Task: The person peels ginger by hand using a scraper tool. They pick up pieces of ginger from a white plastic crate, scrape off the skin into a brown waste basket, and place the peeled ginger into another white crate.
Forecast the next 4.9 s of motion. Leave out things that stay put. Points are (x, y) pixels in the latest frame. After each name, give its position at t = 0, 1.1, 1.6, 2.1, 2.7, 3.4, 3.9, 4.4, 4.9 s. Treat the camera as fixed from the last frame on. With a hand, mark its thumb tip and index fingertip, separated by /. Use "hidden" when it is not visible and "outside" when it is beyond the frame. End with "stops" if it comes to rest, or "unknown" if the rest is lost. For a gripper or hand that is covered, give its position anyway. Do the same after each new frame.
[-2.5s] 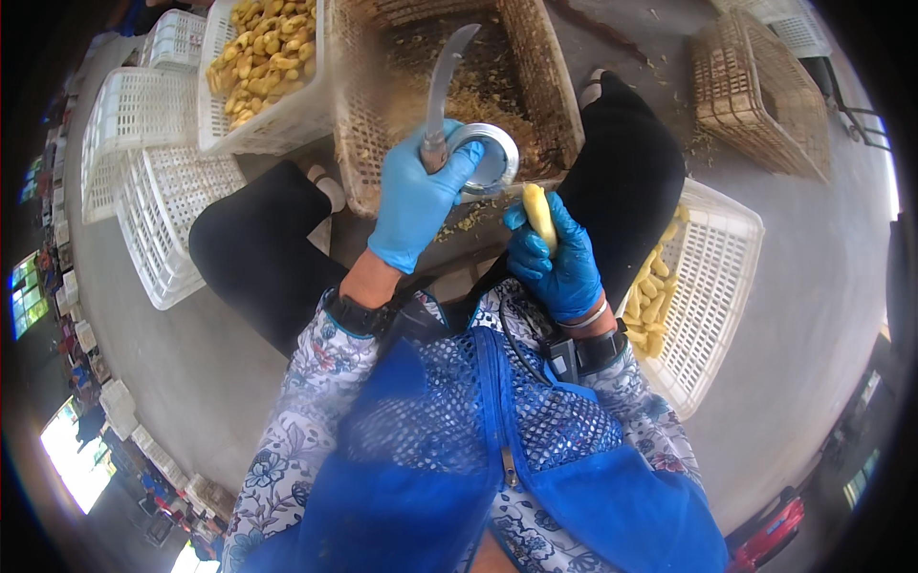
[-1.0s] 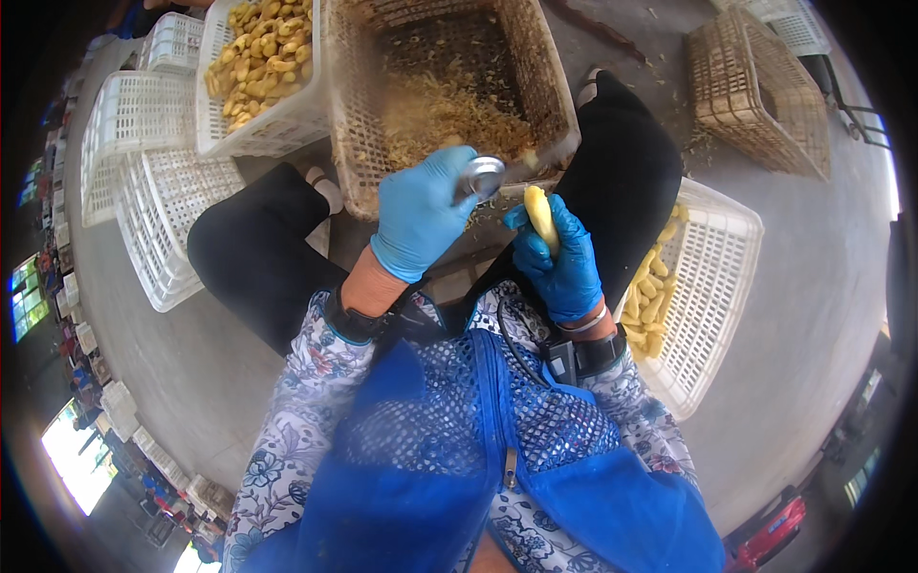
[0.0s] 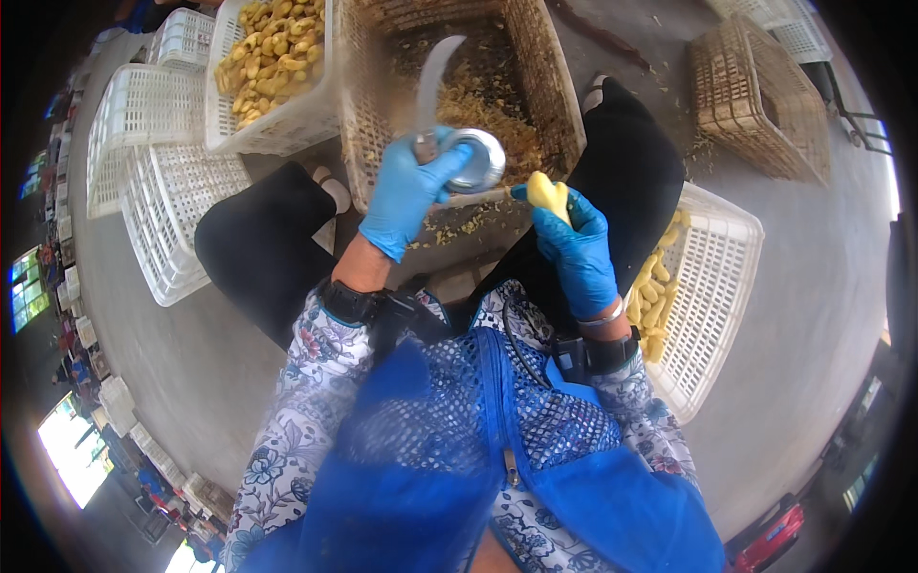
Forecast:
curved knife with wooden handle: (426, 122) (428, 145) (443, 151) (424, 143) (453, 145) (438, 196) (467, 177) (420, 147) (197, 94)
round metal scraper: (472, 160) (483, 181) (498, 192) (486, 170) (511, 188) (477, 237) (507, 223) (457, 190) (241, 74)
yellow ginger piece: (549, 198) (532, 200) (543, 206) (549, 199) (547, 224) (526, 207) (549, 185) hidden hidden
left hand: (465, 151)/(455, 141) (480, 168)/(487, 171) (492, 176)/(495, 173) (488, 163)/(488, 161) (505, 175)/(501, 163) (479, 227)/(477, 231) (500, 210)/(500, 213) (455, 179)/(456, 180) (225, 79)/(241, 71)
right hand: (542, 210)/(530, 196) (512, 217)/(513, 187) (554, 198)/(521, 191) (573, 184)/(534, 178) (560, 201)/(534, 219) (530, 198)/(518, 178) (558, 182)/(531, 164) (706, 218)/(699, 198) (683, 97)/(679, 79)

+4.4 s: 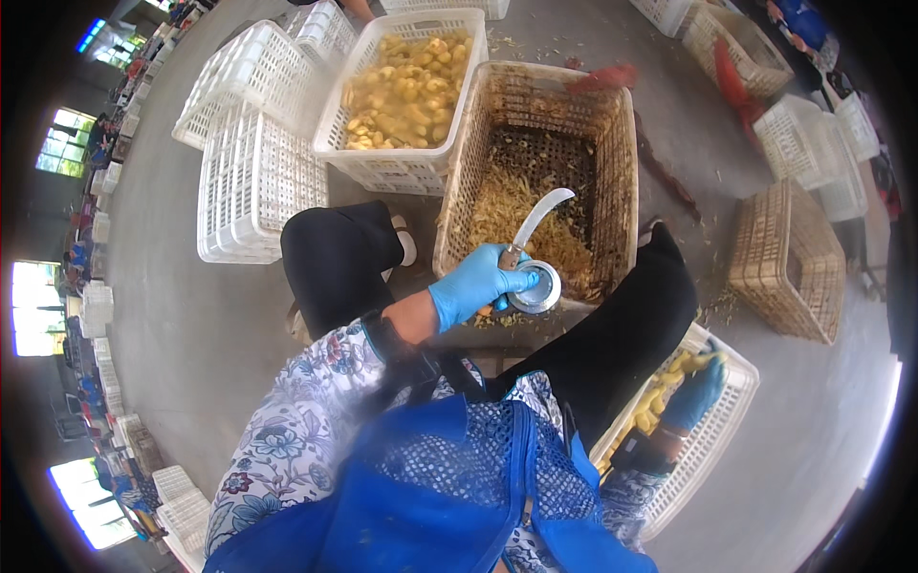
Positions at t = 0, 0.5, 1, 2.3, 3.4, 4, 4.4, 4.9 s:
curved knife with wooden handle: (518, 242) (357, 101) (262, 130) (299, 120) (497, 172) (557, 228) (555, 228) (508, 184)
round metal scraper: (534, 286) (402, 109) (297, 117) (341, 121) (523, 209) (559, 271) (558, 271) (523, 212)
long tapered yellow ginger piece: hidden hidden hidden (477, 119) (569, 283) (568, 301) (567, 301) (563, 295)
left hand: (537, 277)/(533, 278) (389, 105)/(400, 106) (283, 121)/(297, 109) (333, 115)/(343, 118) (523, 207)/(517, 202) (561, 255)/(552, 245) (560, 254)/(552, 246) (536, 213)/(524, 209)
right hand: (713, 361)/(712, 344) (722, 258)/(723, 242) (429, 143)/(422, 131) (481, 104)/(462, 115) (582, 269)/(557, 265) (579, 272)/(557, 274) (550, 293)/(552, 274) (576, 277)/(549, 273)

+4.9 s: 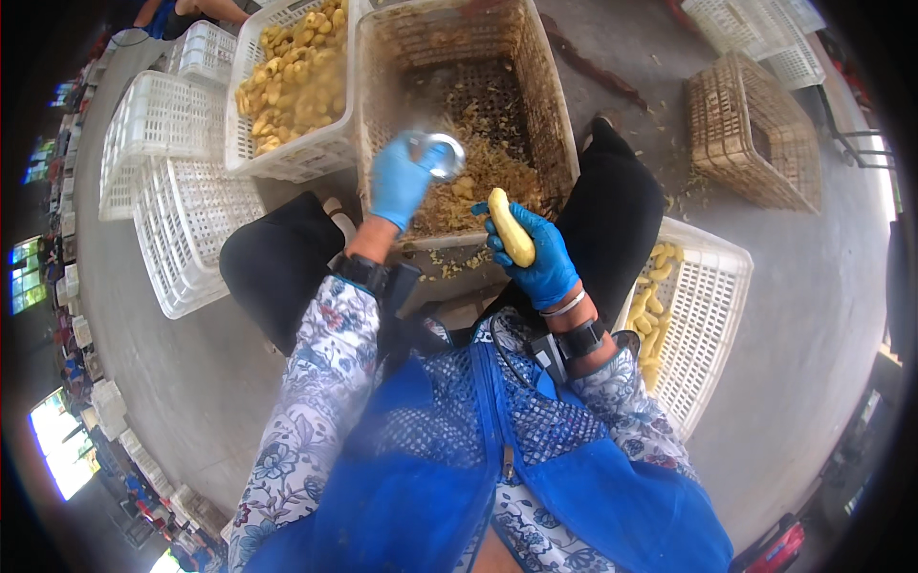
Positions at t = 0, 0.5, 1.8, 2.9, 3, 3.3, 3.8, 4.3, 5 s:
curved knife with wooden handle: (417, 132) (418, 135) (494, 179) (476, 154) (484, 161) (459, 147) (505, 190) (469, 156) (530, 221)
round metal scraper: (442, 155) (452, 164) (506, 224) (495, 194) (497, 198) (486, 187) (511, 228) (486, 188) (516, 240)
long tapered yellow ginger piece: (511, 228) (509, 225) (524, 241) (511, 241) (510, 243) (509, 238) (524, 257) (516, 236) (518, 266)
left hand: (455, 151)/(443, 150) (449, 158)/(442, 155) (501, 205)/(497, 191) (488, 176)/(476, 166) (503, 189)/(490, 175) (487, 174)/(483, 169) (518, 218)/(515, 200) (488, 192)/(483, 179) (521, 227)/(521, 207)
right hand: (518, 205)/(489, 209) (513, 207)/(486, 209) (513, 214)/(494, 205) (523, 212)/(494, 221) (522, 214)/(495, 222) (516, 216)/(493, 220) (508, 231)/(497, 219) (526, 212)/(493, 216) (501, 247)/(495, 223)

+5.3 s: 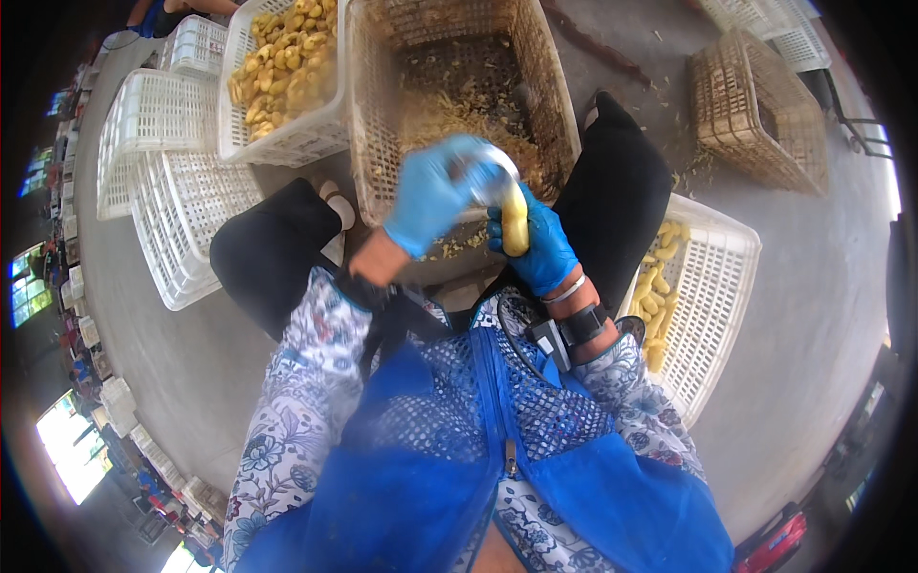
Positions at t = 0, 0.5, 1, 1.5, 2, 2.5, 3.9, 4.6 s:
curved knife with wooden handle: (470, 155) (492, 146) (477, 146) (360, 83) (266, 103) (255, 116) (400, 102) (433, 98)
round metal scraper: (491, 175) (504, 186) (490, 169) (401, 111) (319, 117) (312, 125) (449, 125) (456, 114)
long tapered yellow ginger piece: (515, 221) (513, 229) (511, 211) (498, 149) (508, 163) (477, 158) (481, 162) (516, 191)
left hand: (489, 167)/(485, 151) (497, 172)/(491, 154) (493, 160)/(485, 143) (395, 97)/(390, 97) (309, 102)/(319, 102) (301, 112)/(309, 108) (440, 113)/(442, 107) (460, 103)/(445, 98)
right hand: (514, 195)/(492, 198) (530, 187)/(499, 202) (527, 198)/(500, 208) (517, 144)/(514, 129) (509, 161)/(516, 165) (480, 161)/(490, 155) (490, 135)/(459, 154) (538, 176)/(503, 193)

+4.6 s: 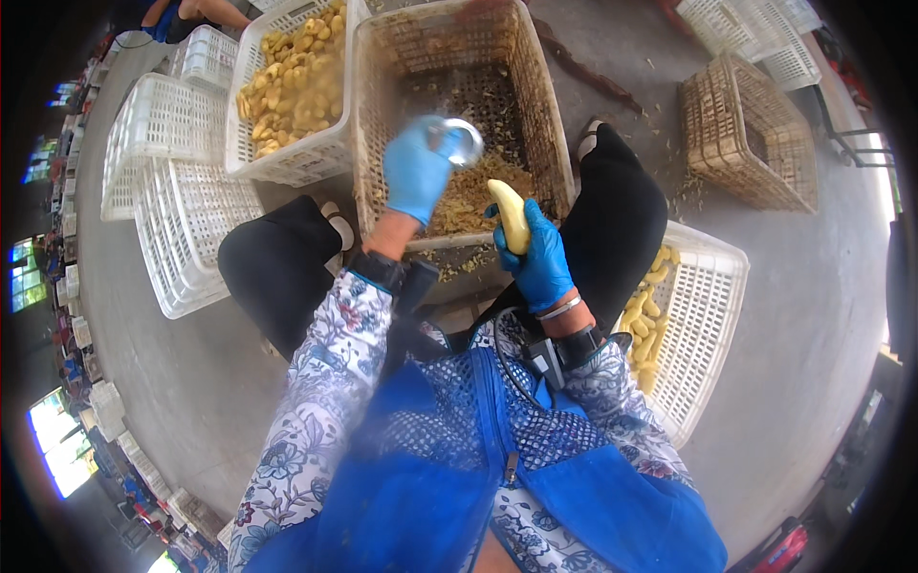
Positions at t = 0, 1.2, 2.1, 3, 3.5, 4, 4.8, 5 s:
curved knife with wooden handle: (436, 126) (496, 182) (449, 150) (452, 194) (476, 157) (444, 149) (457, 174) (423, 159)
round metal scraper: (458, 142) (479, 190) (491, 184) (491, 216) (500, 191) (466, 182) (472, 203) (448, 188)
long tapered yellow ginger piece: (511, 216) (524, 220) (526, 217) (525, 194) (513, 226) (498, 226) (497, 232) (493, 232)
left hand: (462, 132)/(448, 127) (482, 194)/(477, 172) (487, 170)/(487, 162) (482, 209)/(492, 215) (502, 179)/(490, 169) (462, 169)/(448, 165) (471, 193)/(460, 184) (444, 176)/(436, 174)
right hand: (532, 202)/(499, 218) (540, 205)/(502, 212) (540, 199)/(508, 215) (511, 217)/(512, 200) (492, 229)/(497, 215) (491, 243)/(502, 218) stops

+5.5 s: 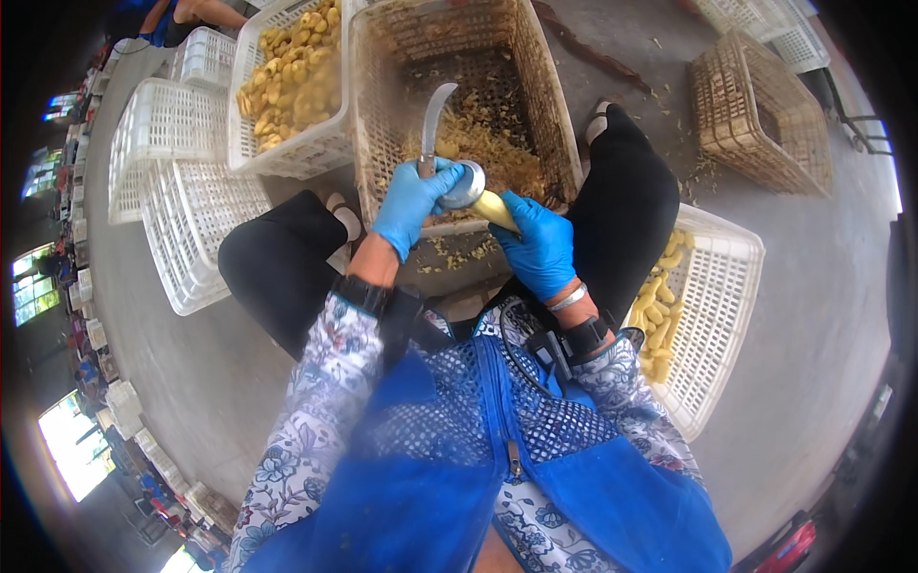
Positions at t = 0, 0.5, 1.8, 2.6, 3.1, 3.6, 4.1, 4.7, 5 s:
curved knife with wooden handle: (427, 150) (407, 137) (413, 126) (496, 147) (485, 140) (411, 130) (470, 150) (448, 130) (497, 187)
round metal scraper: (460, 183) (448, 163) (445, 155) (508, 188) (498, 182) (441, 162) (508, 187) (475, 160) (511, 208)
long tapered yellow ginger piece: (498, 212) (504, 215) (515, 225) (518, 234) (512, 228) (515, 230) (533, 228) (528, 224) (535, 237)
left hand: (460, 167)/(458, 172) (450, 150)/(452, 157) (444, 141)/(436, 141) (511, 175)/(500, 167) (498, 168)/(487, 167) (439, 148)/(432, 150) (501, 168)/(497, 163) (478, 156)/(471, 145) (513, 199)/(510, 183)
right hand: (497, 229)/(502, 199) (495, 237)/(496, 211) (504, 234)/(496, 234) (503, 232)/(496, 242) (501, 232)/(497, 239) (514, 223)/(498, 241) (544, 203)/(519, 231) (540, 207)/(515, 229) (543, 209)/(523, 223)

